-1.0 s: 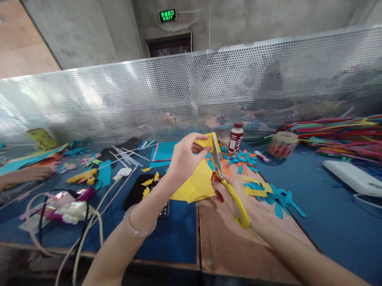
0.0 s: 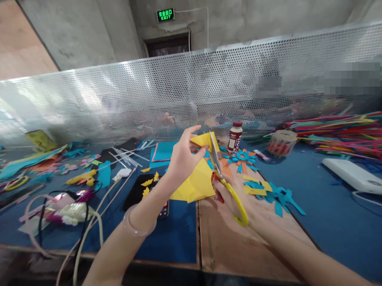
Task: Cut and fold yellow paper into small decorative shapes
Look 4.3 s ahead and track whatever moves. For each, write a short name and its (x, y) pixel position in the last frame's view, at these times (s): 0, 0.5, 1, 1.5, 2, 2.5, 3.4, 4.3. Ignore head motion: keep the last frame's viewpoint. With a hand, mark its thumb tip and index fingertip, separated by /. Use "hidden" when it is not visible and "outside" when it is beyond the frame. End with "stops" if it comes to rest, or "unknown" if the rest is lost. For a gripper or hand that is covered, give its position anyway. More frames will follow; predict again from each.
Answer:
scissors with red and yellow handles: (222, 180) (222, 180) (222, 181) (222, 181) (222, 181) (223, 181) (225, 178) (212, 204)
folded yellow paper piece: (203, 140) (202, 139) (202, 138) (202, 139) (203, 139) (203, 139) (200, 140) (184, 158)
left hand: (206, 148)/(202, 128) (206, 144)/(202, 136) (206, 144)/(203, 135) (207, 145)/(203, 136) (207, 145)/(203, 136) (207, 145)/(203, 136) (200, 140)/(200, 133) (184, 156)/(184, 154)

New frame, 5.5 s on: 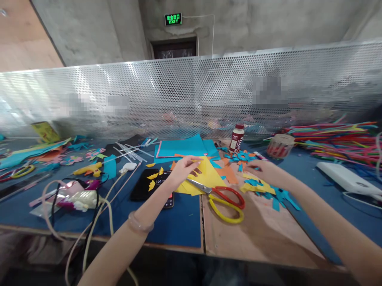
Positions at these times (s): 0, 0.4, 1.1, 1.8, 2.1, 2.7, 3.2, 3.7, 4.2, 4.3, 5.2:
folded yellow paper piece: (198, 162) (204, 167) (211, 176) (210, 174) (209, 177) (209, 181) (210, 178) (212, 176) (214, 174) stops
left hand: (200, 162)/(202, 160) (203, 165)/(207, 164) (211, 172)/(208, 163) (209, 174)/(208, 170) (207, 172)/(210, 173) (211, 177)/(207, 168) (212, 177)/(207, 169) (212, 178)/(211, 174) (209, 174)/(213, 173) (209, 177)/(213, 173) (212, 177)/(214, 174)
right hand: (244, 169)/(243, 173) (210, 171)/(209, 177) (216, 176)/(214, 174) (217, 175)/(215, 172) (218, 175)/(214, 173) (213, 177)/(211, 179) (214, 176)/(211, 176) (214, 176)/(214, 182) (215, 174)/(214, 177) stops

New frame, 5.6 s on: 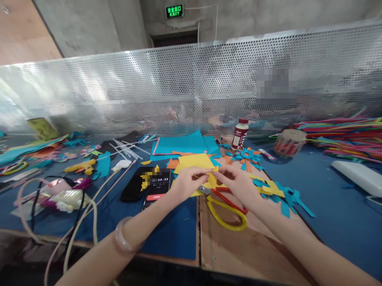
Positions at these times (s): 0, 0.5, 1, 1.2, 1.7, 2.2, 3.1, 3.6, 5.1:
left hand: (208, 177)/(213, 171) (208, 176)/(209, 173) (209, 178)/(211, 174) (208, 175)/(209, 171) (209, 175)/(210, 171) (208, 175)/(210, 171) (210, 177)/(210, 175) (210, 177)/(210, 176) (206, 174)/(206, 175)
right hand: (215, 172)/(215, 177) (214, 175)/(213, 175) (215, 174)/(214, 172) (216, 170)/(211, 172) (218, 169)/(215, 171) (217, 170)/(214, 172) (213, 175)/(210, 176) (212, 175)/(211, 176) (210, 179)/(209, 176)

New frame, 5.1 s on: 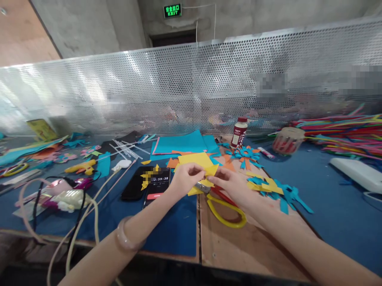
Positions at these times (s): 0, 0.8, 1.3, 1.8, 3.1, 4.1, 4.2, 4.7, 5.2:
folded yellow paper piece: (211, 172) (211, 176) (212, 177) (210, 174) (203, 169) stops
left hand: (206, 173)/(206, 173) (207, 177)/(207, 177) (208, 178)/(208, 178) (206, 173)/(204, 175) (203, 163)/(202, 165) (201, 164)/(204, 167) (201, 166)/(203, 167) (199, 164)/(202, 165) (201, 167)/(202, 165)
right hand: (210, 177)/(208, 175) (215, 172)/(215, 178) (219, 167)/(217, 171) (208, 179)/(211, 190) (211, 178)/(210, 180) (206, 169)/(205, 165) (204, 173)/(204, 162) (201, 176)/(201, 166) (208, 169)/(206, 167)

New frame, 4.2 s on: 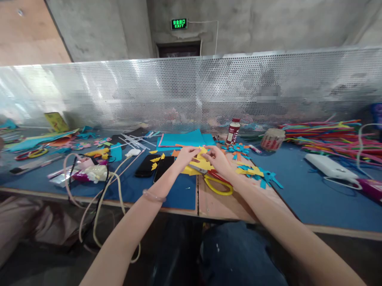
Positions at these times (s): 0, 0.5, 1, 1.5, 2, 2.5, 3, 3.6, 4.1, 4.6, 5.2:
left hand: (202, 149)/(203, 152) (200, 147)/(202, 151) (202, 150)/(203, 151) (201, 153)/(201, 150) (199, 153)/(202, 151) (201, 151)/(201, 151) (204, 157)/(201, 154) stops
right hand: (204, 155)/(204, 149) (202, 157)/(202, 151) (207, 152)/(206, 152) (206, 154)/(205, 154) (210, 155)/(206, 151) (213, 157)/(205, 153) (205, 159)/(201, 158) (205, 157)/(202, 157) (205, 156)/(203, 155) (204, 157)/(202, 159) (204, 158)/(202, 159)

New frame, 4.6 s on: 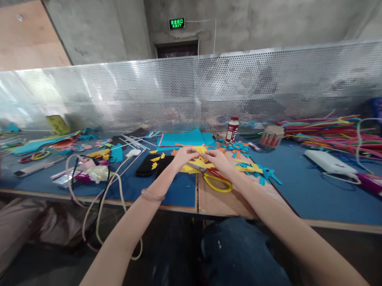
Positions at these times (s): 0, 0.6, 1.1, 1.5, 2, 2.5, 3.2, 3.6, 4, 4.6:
folded yellow paper piece: (201, 150) (201, 151) (201, 152) (202, 153) (203, 154) (204, 161) (203, 162) (204, 160) (200, 157) (200, 154)
left hand: (201, 154)/(198, 153) (200, 153)/(199, 153) (200, 154)/(198, 153) (201, 155)/(199, 155) (202, 158)/(201, 157) (205, 160)/(203, 160) (203, 161)/(202, 160) (203, 158)/(203, 162) (201, 153)/(200, 155) (201, 151)/(201, 153)
right hand: (202, 155)/(200, 157) (202, 156)/(201, 157) (200, 159)/(202, 160) (200, 162)/(205, 161) (204, 161)/(206, 163) (204, 158)/(206, 158) (204, 158)/(207, 160) (204, 154)/(206, 157) (198, 158)/(200, 151) (201, 158)/(199, 150)

